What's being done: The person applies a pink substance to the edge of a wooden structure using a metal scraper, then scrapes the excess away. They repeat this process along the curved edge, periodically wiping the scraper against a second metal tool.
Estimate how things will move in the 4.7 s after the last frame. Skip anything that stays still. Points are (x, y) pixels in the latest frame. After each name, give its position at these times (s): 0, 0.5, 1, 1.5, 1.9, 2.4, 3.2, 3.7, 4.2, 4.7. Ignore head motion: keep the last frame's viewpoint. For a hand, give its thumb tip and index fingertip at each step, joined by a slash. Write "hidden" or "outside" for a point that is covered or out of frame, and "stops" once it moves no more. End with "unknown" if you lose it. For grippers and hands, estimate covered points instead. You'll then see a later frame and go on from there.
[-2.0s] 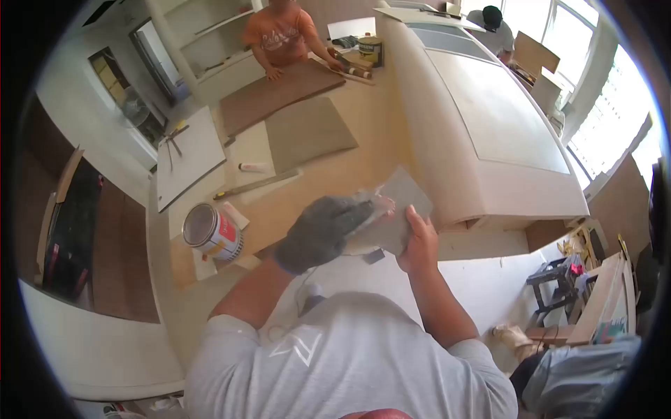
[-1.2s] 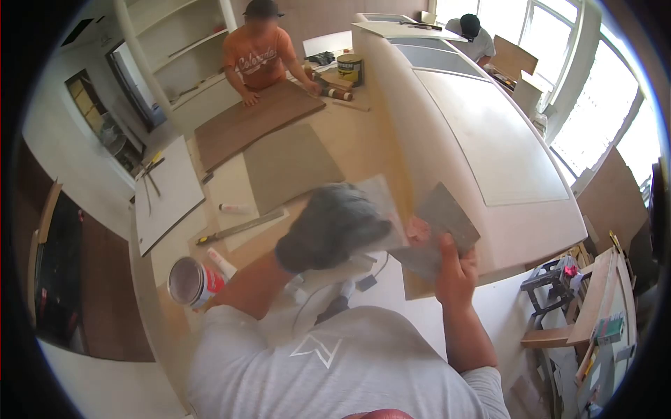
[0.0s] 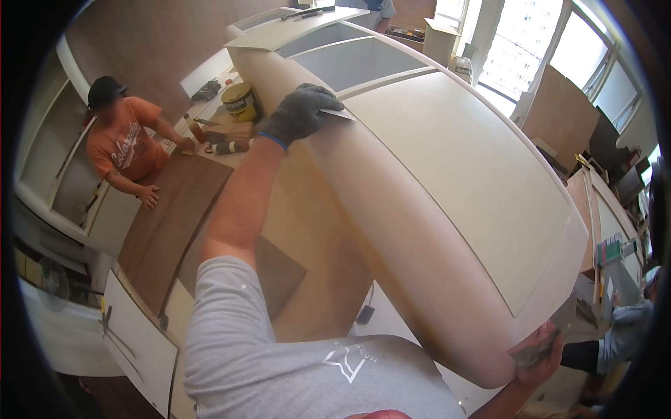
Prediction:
small shiny metal scraper: (335, 112) (333, 117) (334, 110) (328, 105) (332, 111) (331, 109) (337, 118) (334, 122) (349, 124) (356, 132)
left hand: (319, 111)/(338, 105) (318, 113)/(334, 109) (318, 109)/(336, 104) (313, 103)/(331, 98) (316, 108)/(333, 103) (314, 109)/(334, 102) (322, 114)/(338, 109) (320, 115)/(334, 110) (336, 122)/(349, 118) (344, 128)/(356, 124)

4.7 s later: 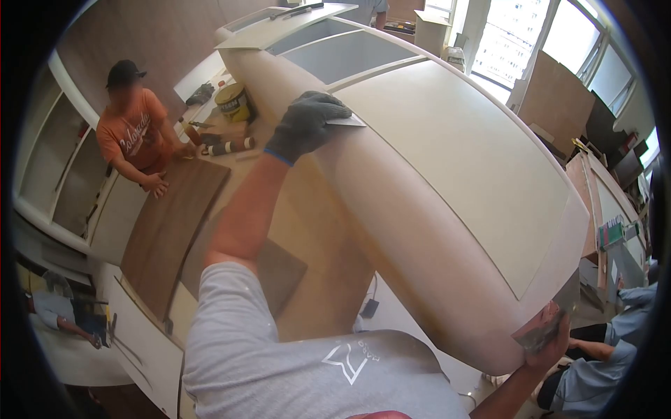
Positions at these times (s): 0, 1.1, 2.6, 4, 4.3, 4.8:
small shiny metal scraper: (347, 120) (359, 132) (352, 129) (328, 125) (319, 101) (328, 109)
left hand: (335, 118)/(346, 113) (343, 131)/(356, 125) (337, 128)/(351, 121) (307, 120)/(328, 117) (305, 98)/(320, 95) (310, 106)/(328, 101)

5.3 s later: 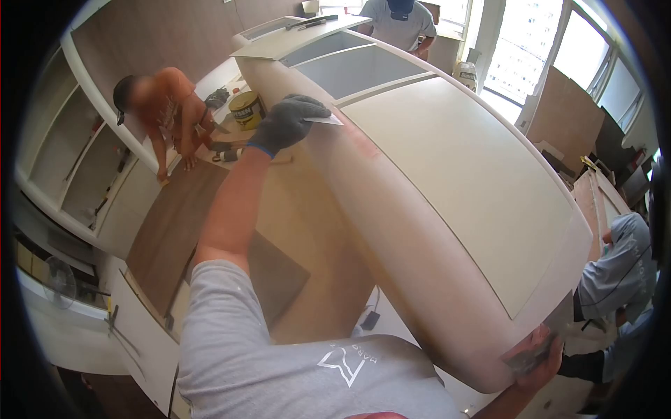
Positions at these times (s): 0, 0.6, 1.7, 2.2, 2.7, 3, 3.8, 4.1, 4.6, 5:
small shiny metal scraper: (324, 118) (326, 138) (346, 134) (365, 155) (373, 164) (363, 181) (370, 187) (377, 161) (383, 170) (389, 178)
wide metal plate with pink filler: (539, 341) (541, 339) (540, 340) (539, 341) (538, 340) (539, 341) (541, 313) (548, 317) stops
left hand: (310, 116)/(325, 113) (310, 135)/(325, 131) (330, 129)/(346, 127) (350, 150)/(365, 148) (359, 161)/(373, 157) (347, 176)/(363, 175) (351, 185)/(371, 182) (360, 154)/(379, 152) (367, 163)/(386, 160) (370, 175)/(392, 171)
right hand: (563, 337)/(549, 331) (562, 341)/(548, 334) (561, 336)/(548, 336) (561, 343)/(549, 336) (561, 340)/(550, 329) (558, 343)/(550, 328) (555, 313)/(553, 297) (566, 317)/(562, 300) (570, 318)/(564, 305) (567, 320)/(563, 308)

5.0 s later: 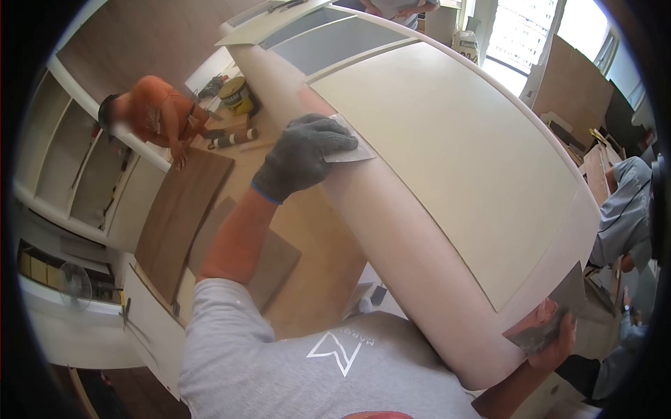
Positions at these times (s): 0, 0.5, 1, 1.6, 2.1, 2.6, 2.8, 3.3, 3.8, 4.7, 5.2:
small shiny metal scraper: (351, 151) (349, 145) (337, 144) (313, 104) (333, 107) (354, 127) (340, 128) (344, 156) (338, 131) (354, 204) (447, 297)
wide metal plate with pink filler: (547, 314) (548, 313) (548, 311) (549, 312) (548, 311) (549, 311) (548, 312) (548, 313) (549, 311) (543, 296) (530, 294)
left hand: (332, 149)/(353, 143) (330, 141)/(350, 135) (316, 138)/(338, 134) (296, 100)/(315, 97) (315, 95)/(327, 97) (335, 113)/(352, 118) (322, 120)/(345, 117) (325, 156)/(344, 152) (323, 127)/(339, 124) (339, 221)/(363, 198) (424, 302)/(456, 302)
right hand: (567, 315)/(564, 299) (570, 313)/(567, 299) (572, 312)/(567, 296) (570, 312)/(564, 295) (571, 310)/(567, 296) (573, 310)/(569, 295) (571, 314)/(567, 298) (571, 312)/(566, 298) (571, 310)/(567, 295) (564, 298)/(553, 280) (557, 292)/(548, 269)

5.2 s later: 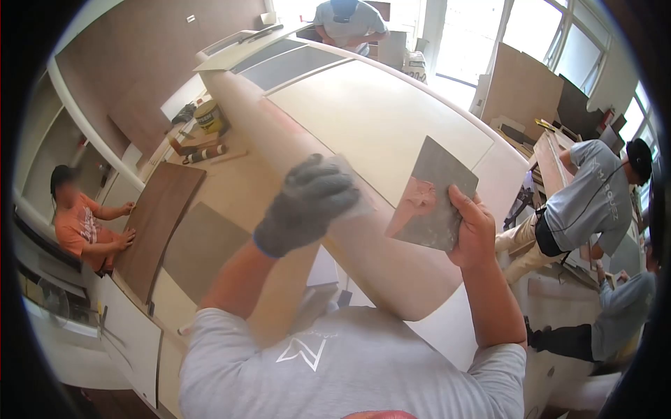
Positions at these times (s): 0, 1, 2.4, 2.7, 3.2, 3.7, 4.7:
small shiny metal scraper: (351, 194) (291, 138) (302, 142) (308, 145) (301, 142) (294, 154) (278, 125)
wide metal plate with pink filler: (432, 196) (473, 220) (476, 221) (475, 222) (476, 220) (477, 221) (470, 218)
left hand: (336, 203)/(358, 194) (277, 135)/(292, 133) (287, 139)/(303, 136) (293, 142)/(310, 141) (286, 140)/(302, 137) (279, 153)/(296, 151) (266, 123)/(278, 122)
right hand: (454, 185)/(442, 175) (493, 218)/(483, 207) (498, 220)/(490, 204) (499, 220)/(490, 205) (500, 219)/(491, 203) (500, 223)/(492, 208) (491, 216)/(481, 203)

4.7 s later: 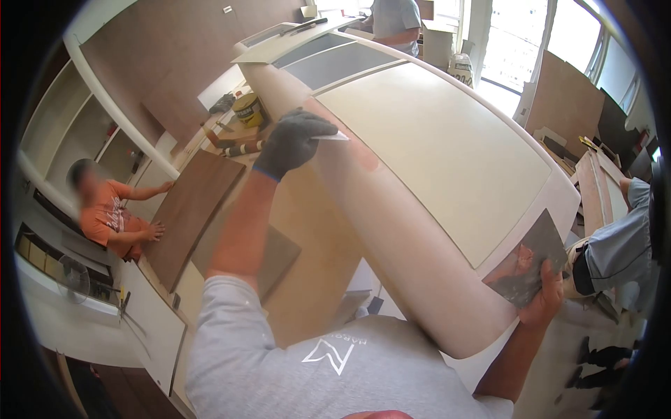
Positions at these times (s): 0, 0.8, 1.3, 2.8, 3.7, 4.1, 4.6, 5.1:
small shiny metal scraper: (331, 135) (340, 144) (404, 179) (379, 172) (386, 175) (374, 186) (392, 182) (370, 177)
wide metal plate with pink filler: (527, 262) (531, 263) (501, 240) (526, 253) stops
left hand: (318, 131)/(332, 131) (324, 139)/(341, 140) (380, 205)/(406, 182) (364, 167)/(382, 168) (369, 169)/(387, 171) (358, 181)/(376, 183) (375, 180)/(395, 179) (353, 175)/(374, 175)
right hand: (548, 264)/(539, 246) (553, 266)/(545, 252) (525, 241)/(515, 229) (549, 253)/(541, 239) stops

